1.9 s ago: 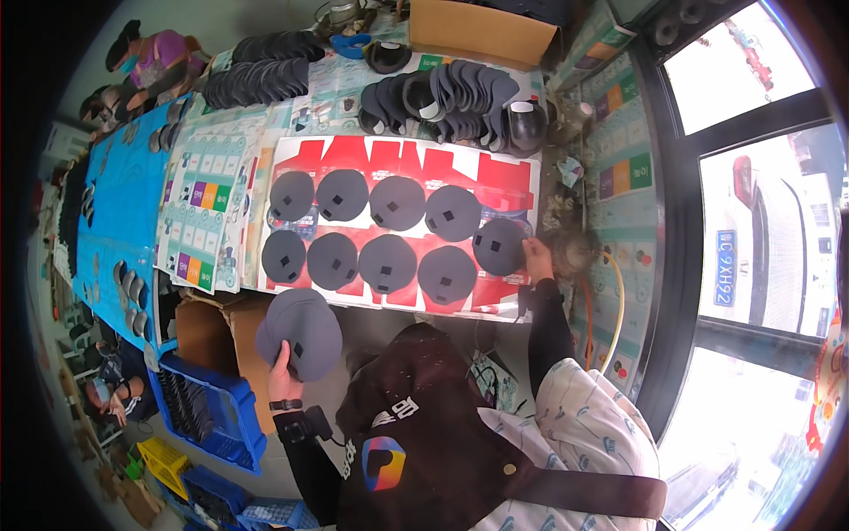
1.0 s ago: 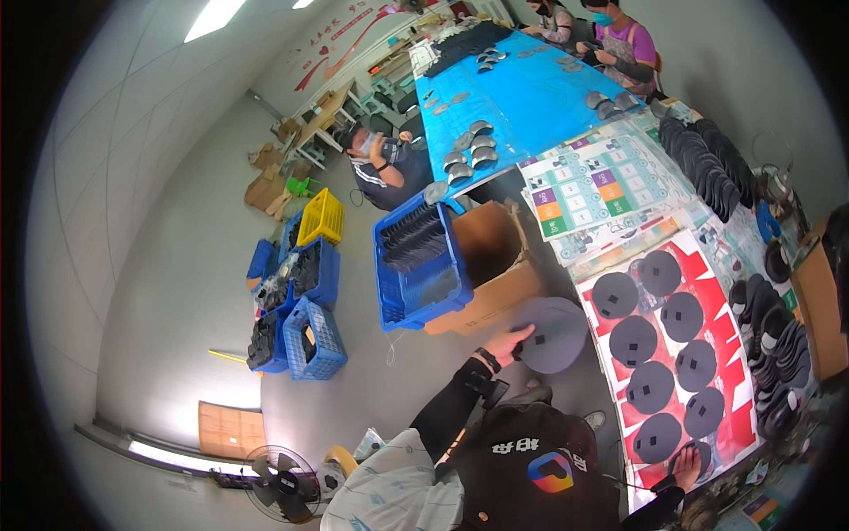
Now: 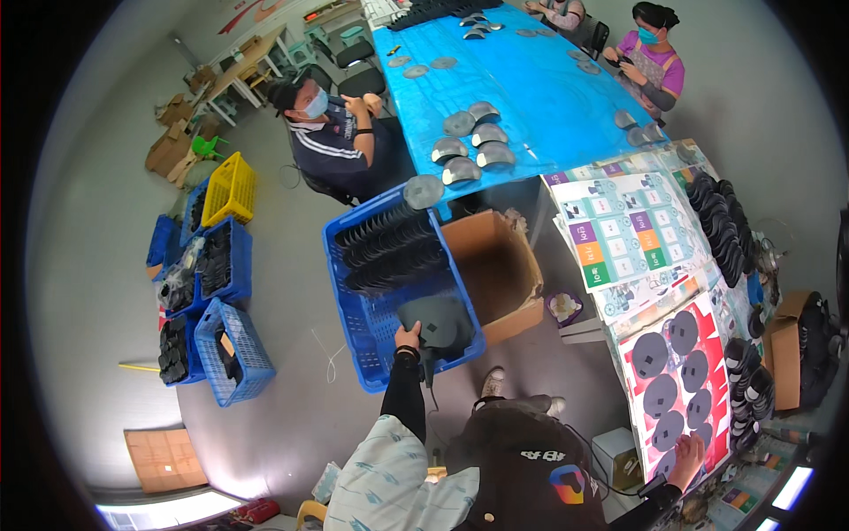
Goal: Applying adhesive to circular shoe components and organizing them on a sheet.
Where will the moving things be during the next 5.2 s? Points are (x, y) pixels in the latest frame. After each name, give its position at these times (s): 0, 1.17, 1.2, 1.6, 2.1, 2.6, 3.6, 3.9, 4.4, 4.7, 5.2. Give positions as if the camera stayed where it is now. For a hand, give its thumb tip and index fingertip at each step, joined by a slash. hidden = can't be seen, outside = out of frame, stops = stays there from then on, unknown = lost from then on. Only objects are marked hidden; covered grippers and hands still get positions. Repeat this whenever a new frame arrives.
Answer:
left hand: (418, 321)/(413, 324) (638, 454)/(616, 460) (648, 459)/(625, 463) (668, 530)/(662, 524) (671, 420)/(653, 428) (568, 276)/(567, 284) (646, 338)/(641, 341) (667, 390)/(660, 396) (702, 406)/(698, 408) (705, 442)/(700, 443) (679, 307)/(680, 309)
right hand: (693, 441)/(692, 435) outside outside outside outside (673, 502)/(668, 505) (673, 455)/(668, 450) (681, 433)/(679, 423) (696, 486)/(697, 474) (689, 485)/(687, 475) (694, 450)/(693, 441)

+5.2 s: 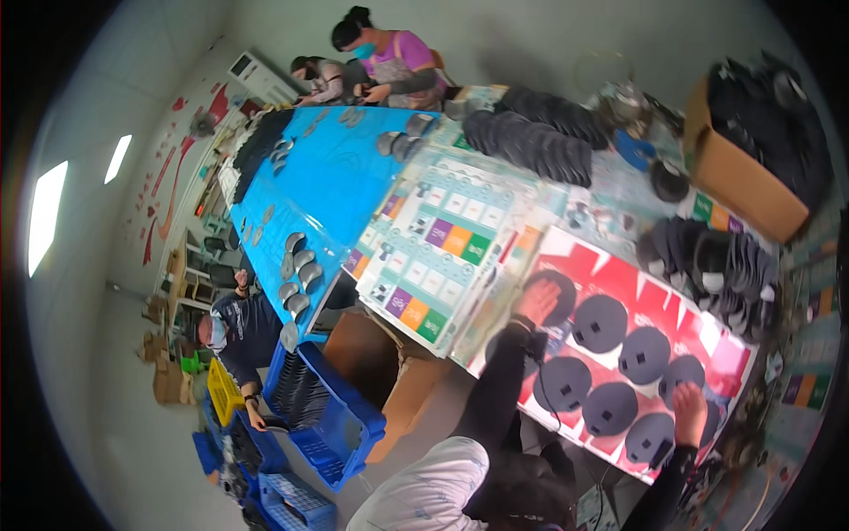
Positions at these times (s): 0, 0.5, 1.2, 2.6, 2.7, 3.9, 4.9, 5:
left hand: (537, 278)/(548, 274) (558, 235)/(567, 229) (361, 321)/(356, 302) (197, 413)/(207, 422) (197, 412)/(210, 421) outside/(340, 509) (256, 438)/(276, 455) (239, 420)/(256, 425)
right hand: (698, 396)/(690, 386) (694, 501)/(696, 494) outside/(734, 489) unknown

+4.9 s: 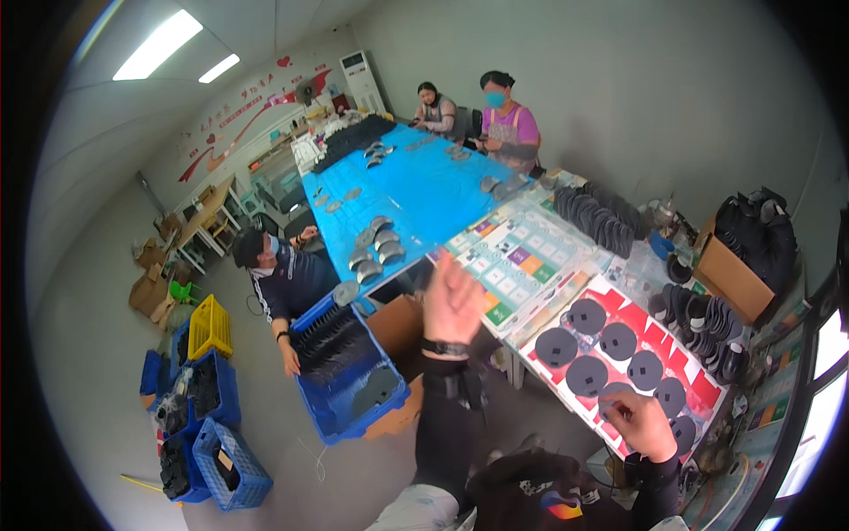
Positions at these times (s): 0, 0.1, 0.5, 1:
left hand: (460, 266)/(469, 285) (434, 255)/(452, 263) (537, 333)/(529, 334) (588, 385)/(569, 380)
right hand: (615, 413)/(610, 401) (615, 416)/(614, 407) (602, 417)/(600, 394) (562, 423)/(553, 388)

